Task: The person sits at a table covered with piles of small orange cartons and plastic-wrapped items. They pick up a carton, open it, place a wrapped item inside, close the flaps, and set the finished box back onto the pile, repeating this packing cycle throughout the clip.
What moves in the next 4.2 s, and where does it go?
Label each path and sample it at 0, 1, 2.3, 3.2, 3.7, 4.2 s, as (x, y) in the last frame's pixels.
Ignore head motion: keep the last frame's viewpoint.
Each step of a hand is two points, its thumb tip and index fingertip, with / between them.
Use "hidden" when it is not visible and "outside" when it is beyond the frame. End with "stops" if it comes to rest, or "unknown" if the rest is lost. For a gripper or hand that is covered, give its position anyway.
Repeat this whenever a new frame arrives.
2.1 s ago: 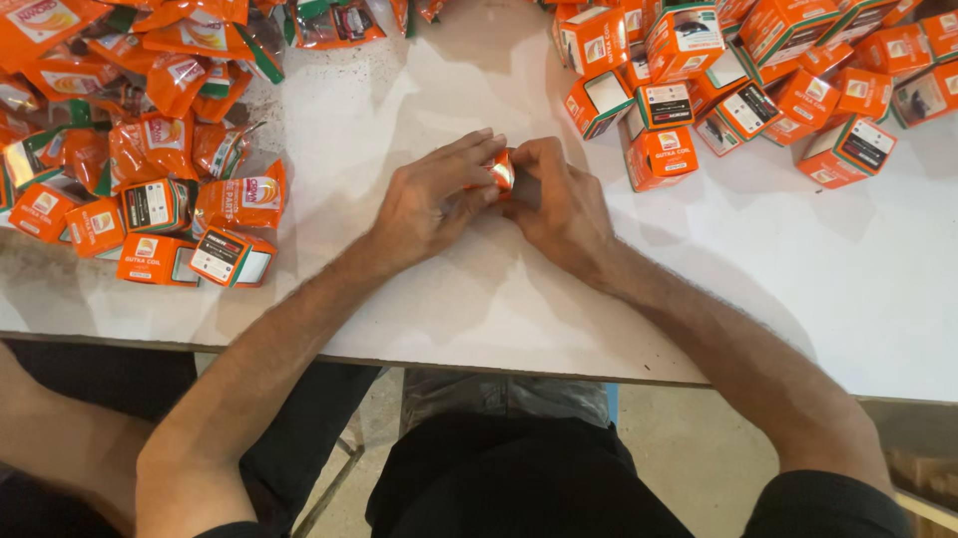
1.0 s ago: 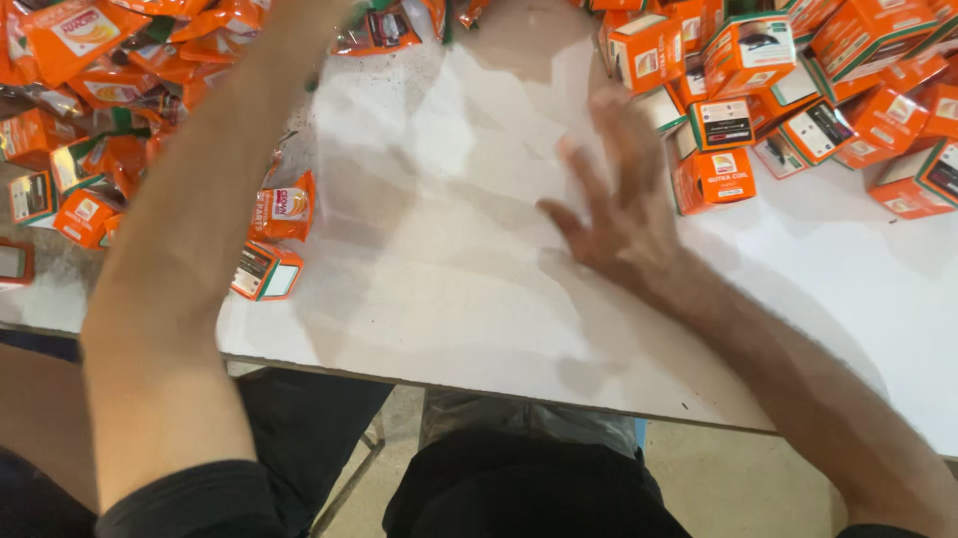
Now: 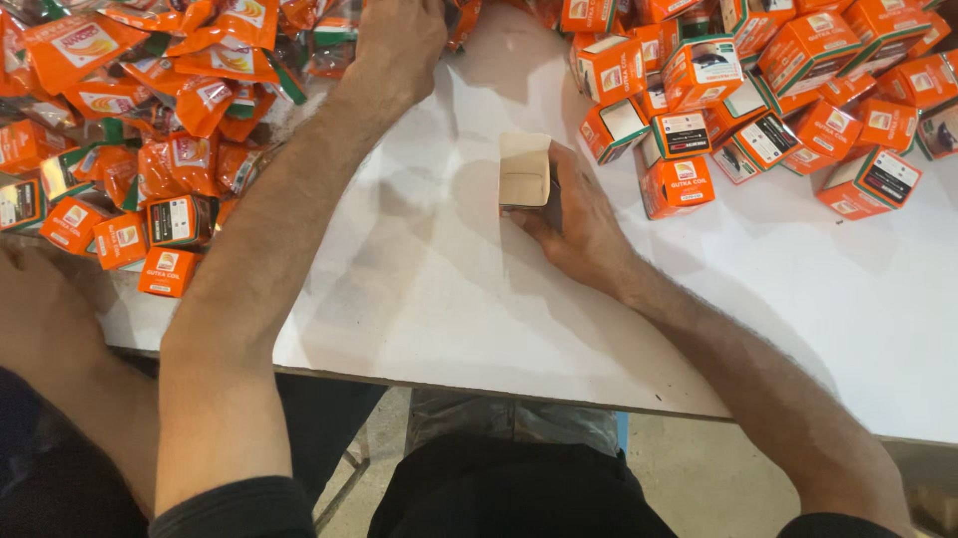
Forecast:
small orange carton: (525, 175) (530, 184) (525, 195) outside hidden hidden
left hand: (413, 55)/(423, 8) (517, 178)/(520, 151) (512, 214)/(521, 183) (327, 33)/outside unknown
right hand: (514, 215)/(538, 146) (521, 220)/(522, 165) (525, 216)/(548, 173) (606, 104)/(646, 42) (509, 207)/(546, 118) (505, 220)/(528, 158)

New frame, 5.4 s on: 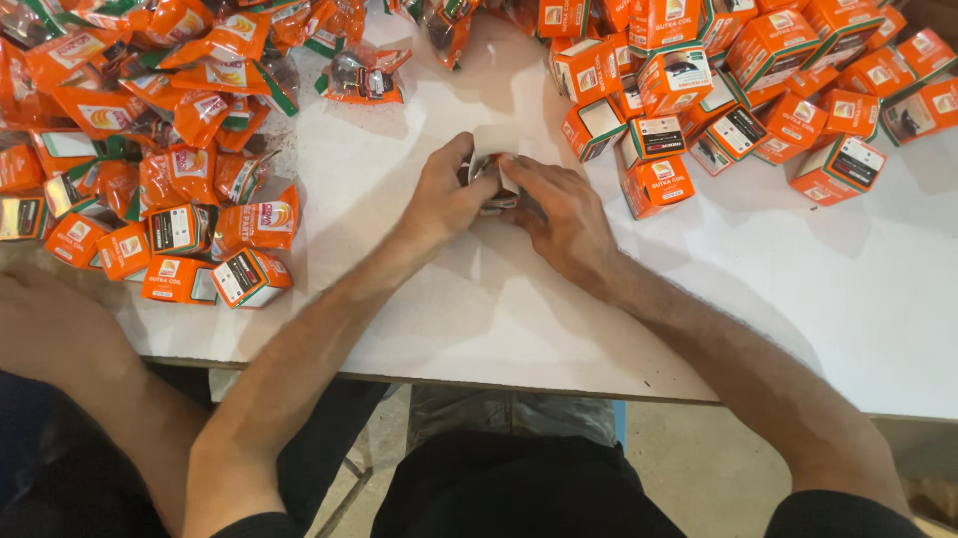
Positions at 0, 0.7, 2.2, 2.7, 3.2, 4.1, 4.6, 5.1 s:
small orange carton: hidden hidden hidden hidden (467, 49) (504, 184) (514, 194) (505, 176)
orange plastic-wrapped packet: (364, 75) (364, 75) (364, 75) (364, 75) (386, 104) (414, 141) (526, 185) (509, 177)
left hand: (489, 169)/(494, 161) (486, 161)/(486, 150) (491, 215)/(507, 199) unknown
right hand: (509, 217)/(508, 158) (506, 219)/(510, 180) (505, 222)/(514, 162) (549, 161)/(599, 80) (504, 214)/(558, 122) (503, 223)/(516, 163) (503, 223)/(515, 167) (510, 219)/(528, 157)

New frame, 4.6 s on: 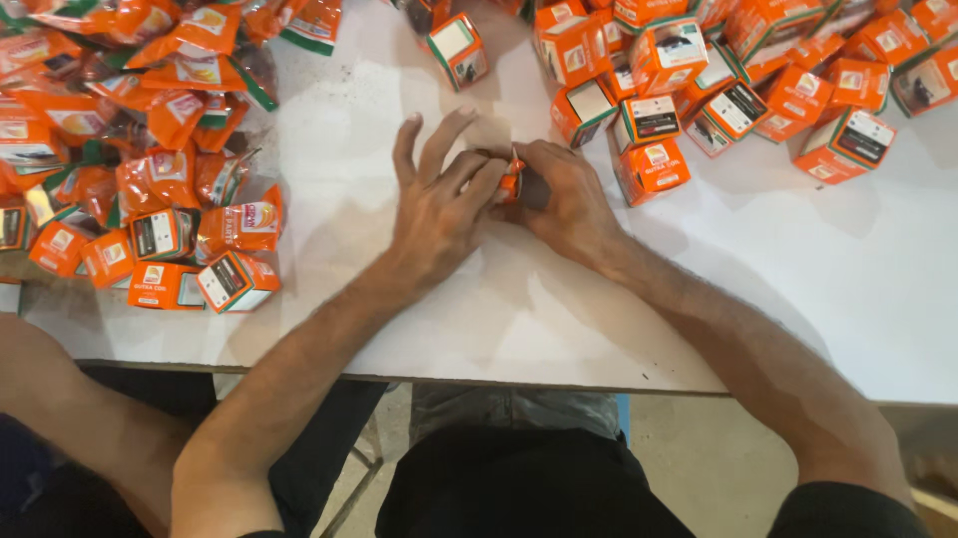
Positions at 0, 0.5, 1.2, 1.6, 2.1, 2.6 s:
small orange carton: (506, 182) (495, 164) (503, 170) (510, 171) (509, 186) (650, 153)
small orange carton: (458, 52) (458, 52) (458, 52) (458, 52) (458, 52) (553, 52)
small orange carton: (584, 111) (584, 111) (584, 111) (584, 111) (584, 111) (625, 94)
small orange carton: (653, 169) (653, 169) (653, 169) (653, 169) (653, 169) (699, 141)
left hand: (498, 189)/(503, 165) (492, 156)/(498, 137) (490, 170)/(497, 142) (502, 191)/(499, 177) (468, 92)/(449, 46) (667, 104)/(582, 25)
right hand: (495, 214)/(505, 154) (502, 209)/(518, 144) (506, 206)/(515, 163) (508, 206)/(526, 157) (500, 212)/(508, 150) (637, 175)/(657, 116)

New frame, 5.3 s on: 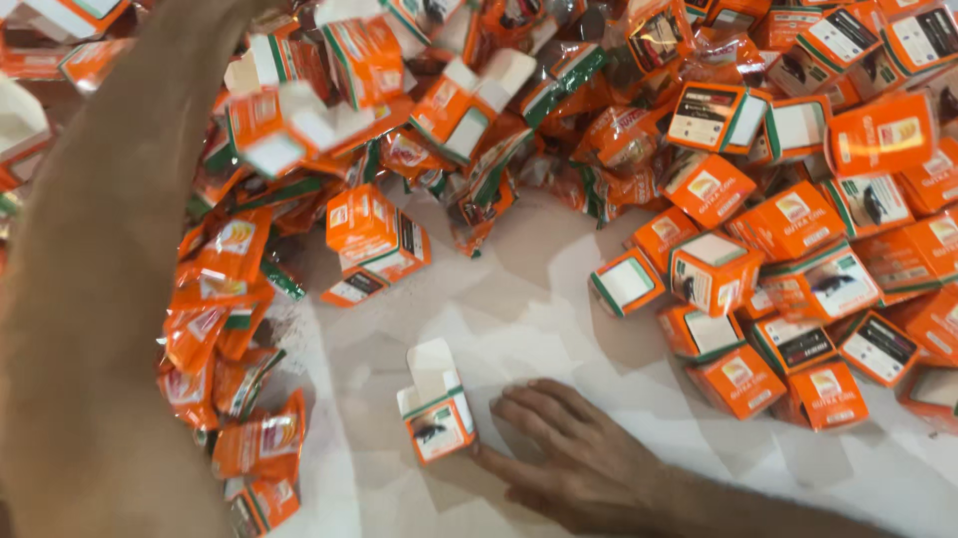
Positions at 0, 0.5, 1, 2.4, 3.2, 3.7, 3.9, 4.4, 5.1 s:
small orange carton: (439, 418) (439, 418) (373, 335) outside stops
small orange carton: hidden hidden hidden (592, 378) (587, 399) (578, 373) (572, 370) (575, 378) (582, 394)
orange plastic-wrapped packet: hidden hidden hidden (527, 212) (598, 410) (581, 370) (573, 368) hidden hidden
right hand: (514, 499)/(477, 449) (512, 459)/(487, 400) (499, 427)/(516, 328) (573, 413)/(602, 349) (586, 418)/(588, 369) (577, 420)/(605, 353) (578, 416)/(593, 364) (573, 417)/(588, 391) (579, 405)/(601, 364)

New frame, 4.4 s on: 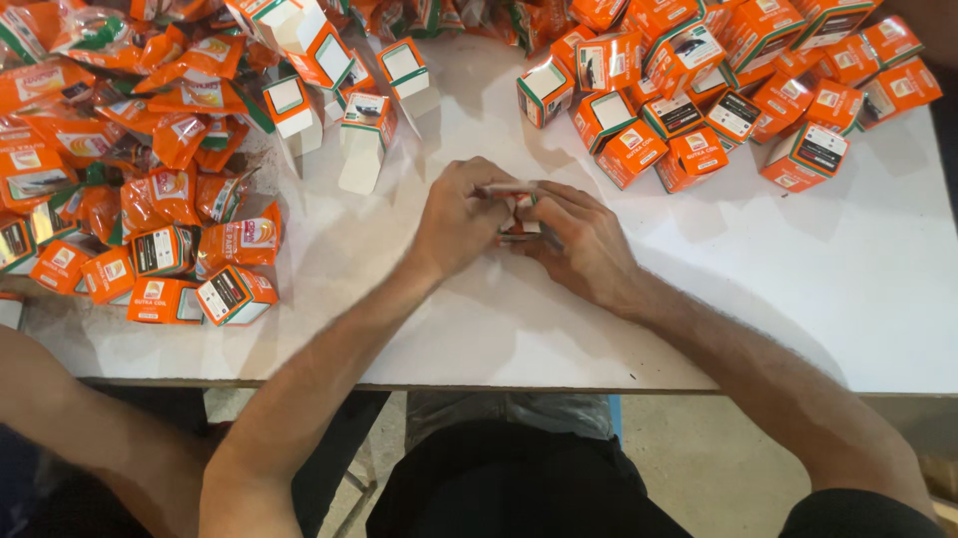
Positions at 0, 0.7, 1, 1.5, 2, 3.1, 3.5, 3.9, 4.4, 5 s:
small orange carton: (516, 214) (522, 222) (574, 130) hidden hidden hidden hidden hidden hidden hidden
small orange carton: (406, 72) (406, 72) (406, 72) (481, 112) (531, 188) (515, 190) (514, 195) (517, 203) (514, 204) (553, 147)
left hand: (508, 207)/(521, 191) (520, 256)/(521, 228) (461, 167)/(436, 123) (467, 109)/(493, 89) outside (519, 189)/(521, 162) (507, 198)/(521, 181) (509, 193)/(524, 175) (514, 225)/(520, 196) (438, 195)/(399, 144)
right hand: (517, 250)/(527, 216) (524, 246)/(537, 193) (543, 170)/(600, 102) (514, 208)/(528, 138) (519, 226)/(529, 164) (517, 239)/(535, 171) (519, 239)/(525, 193) (520, 235)/(536, 193) (522, 233)/(557, 191) (549, 170)/(563, 113)

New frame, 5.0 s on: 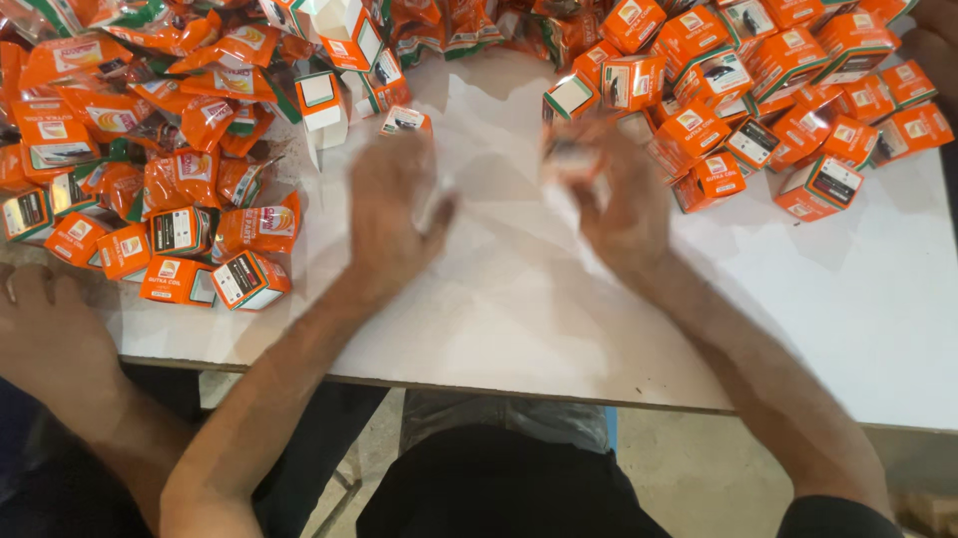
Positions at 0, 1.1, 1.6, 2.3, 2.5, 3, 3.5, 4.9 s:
small orange carton: (404, 134) (555, 203) (527, 208) (517, 208) (510, 210) (514, 217) (518, 215) hidden
orange plastic-wrapped packet: hidden (447, 143) (514, 204) (507, 201) (509, 212) (509, 215) hidden hidden
left hand: (455, 198)/(422, 145) (456, 176)/(455, 141) (506, 248)/(525, 208) (506, 208)/(498, 176) (506, 205)/(517, 186) (494, 204)/(503, 193) (505, 239)/(507, 218) (439, 79)/(438, 32)
right hand: (567, 182)/(588, 127) (521, 249)/(541, 190) (517, 249)/(531, 194) (511, 255)/(530, 195) (513, 255)/(537, 190) (519, 252)/(526, 220) (521, 245)/(542, 208) (541, 192)/(554, 141)

